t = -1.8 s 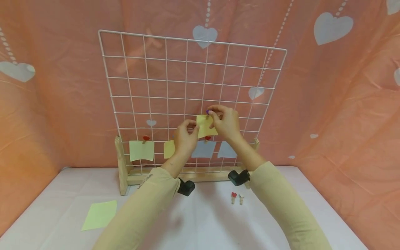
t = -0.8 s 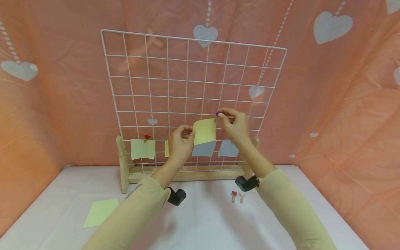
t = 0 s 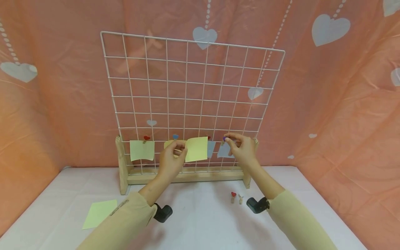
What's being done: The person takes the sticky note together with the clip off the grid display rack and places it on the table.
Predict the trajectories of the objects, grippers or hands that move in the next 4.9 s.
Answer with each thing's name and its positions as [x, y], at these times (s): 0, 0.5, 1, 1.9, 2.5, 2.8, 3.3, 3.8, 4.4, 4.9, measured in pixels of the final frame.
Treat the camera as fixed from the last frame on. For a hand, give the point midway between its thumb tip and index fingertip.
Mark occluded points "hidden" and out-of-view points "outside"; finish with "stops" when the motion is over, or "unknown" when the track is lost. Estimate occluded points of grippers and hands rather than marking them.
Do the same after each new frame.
yellow sticky note: [196, 149] [194, 154] [193, 159] [183, 170] [177, 179] [175, 183] [171, 190] [170, 199] [169, 203] [169, 206]
purple heart clip: [224, 140] [227, 146] [232, 150] [237, 162] [242, 171] [246, 176] [249, 186] [251, 196] stops
left hand: [184, 148] [182, 153] [181, 158] [172, 169] [166, 179] [163, 183] [159, 189] [158, 196] [157, 201] [156, 202]
right hand: [222, 136] [226, 142] [230, 147] [235, 159] [242, 167] [245, 173] [249, 183] [249, 192] [249, 196] [249, 196]

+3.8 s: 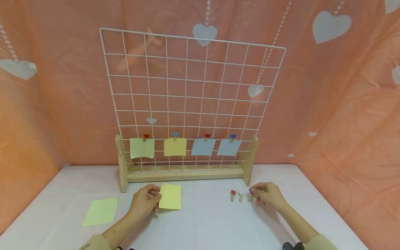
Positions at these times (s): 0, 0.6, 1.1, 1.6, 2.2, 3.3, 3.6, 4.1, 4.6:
left hand: [158, 194] [157, 199] [156, 200] [149, 189] [137, 181] [129, 165] [128, 159] [128, 154] [128, 151]
right hand: [249, 190] [249, 194] [249, 194] [247, 186] [227, 177] [194, 164] [186, 160] [173, 154] [160, 149]

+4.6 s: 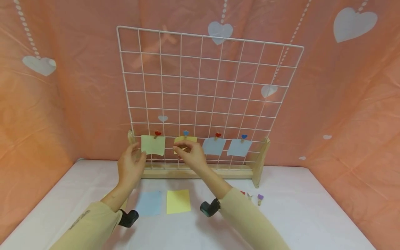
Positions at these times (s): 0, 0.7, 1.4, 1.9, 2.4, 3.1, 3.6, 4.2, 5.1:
light green sticky note: [153, 145] [153, 145] [152, 146] [153, 147] [153, 154] [157, 162] [161, 165] [169, 169] [179, 174]
red heart clip: [157, 135] [157, 135] [157, 135] [157, 136] [161, 139] [174, 146] [185, 150] [194, 155] [207, 166]
left hand: [139, 147] [140, 145] [140, 146] [141, 147] [139, 155] [144, 162] [149, 166] [158, 169] [169, 176]
right hand: [171, 147] [159, 135] [154, 133] [154, 133] [159, 137] [172, 145] [183, 149] [192, 154] [206, 164]

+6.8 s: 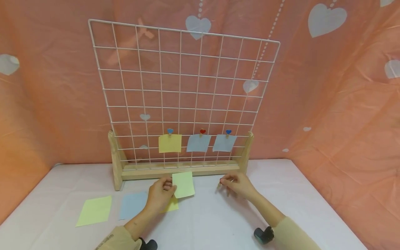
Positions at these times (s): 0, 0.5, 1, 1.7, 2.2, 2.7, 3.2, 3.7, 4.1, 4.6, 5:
light green sticky note: [183, 185] [186, 187] [191, 189] [194, 192] stops
red heart clip: [220, 184] [227, 188] [232, 194] [232, 199] stops
left hand: [172, 185] [175, 186] [180, 188] [182, 193] [179, 188] [170, 175] [162, 163] [157, 154] [154, 149] stops
right hand: [218, 182] [225, 187] [231, 192] [231, 196] [228, 189] [215, 173] [204, 161] [194, 151] [186, 145] [176, 138] [171, 135]

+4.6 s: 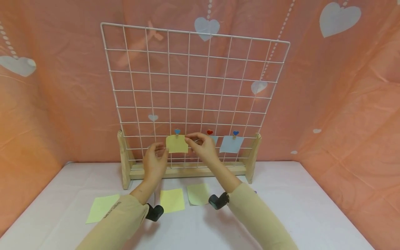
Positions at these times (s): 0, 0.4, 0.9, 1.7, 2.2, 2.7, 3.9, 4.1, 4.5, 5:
yellow sticky note: [177, 144] [177, 144] [177, 144] [177, 146] [178, 155] [177, 164] [173, 178] [170, 181] [165, 188] [160, 194]
light blue heart clip: [177, 133] [177, 133] [178, 133] [179, 135] [186, 140] [194, 149] [214, 171] [217, 174] [221, 184] [225, 188]
left hand: [162, 147] [163, 146] [164, 147] [165, 148] [165, 156] [165, 166] [160, 180] [157, 183] [152, 188] [146, 194]
right hand: [183, 139] [178, 135] [176, 131] [175, 132] [182, 138] [192, 147] [212, 170] [214, 174] [219, 181] [223, 186]

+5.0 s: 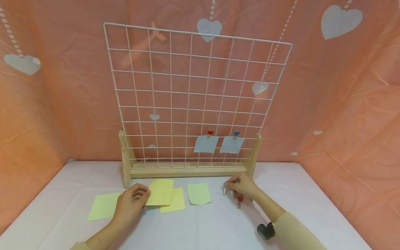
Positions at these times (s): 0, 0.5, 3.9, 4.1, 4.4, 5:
yellow sticky note: [160, 192] [148, 200] hidden [99, 231] stops
left hand: [146, 192] [135, 200] unknown
right hand: [223, 186] [225, 186] [219, 180] [218, 176] [217, 167] [216, 156]

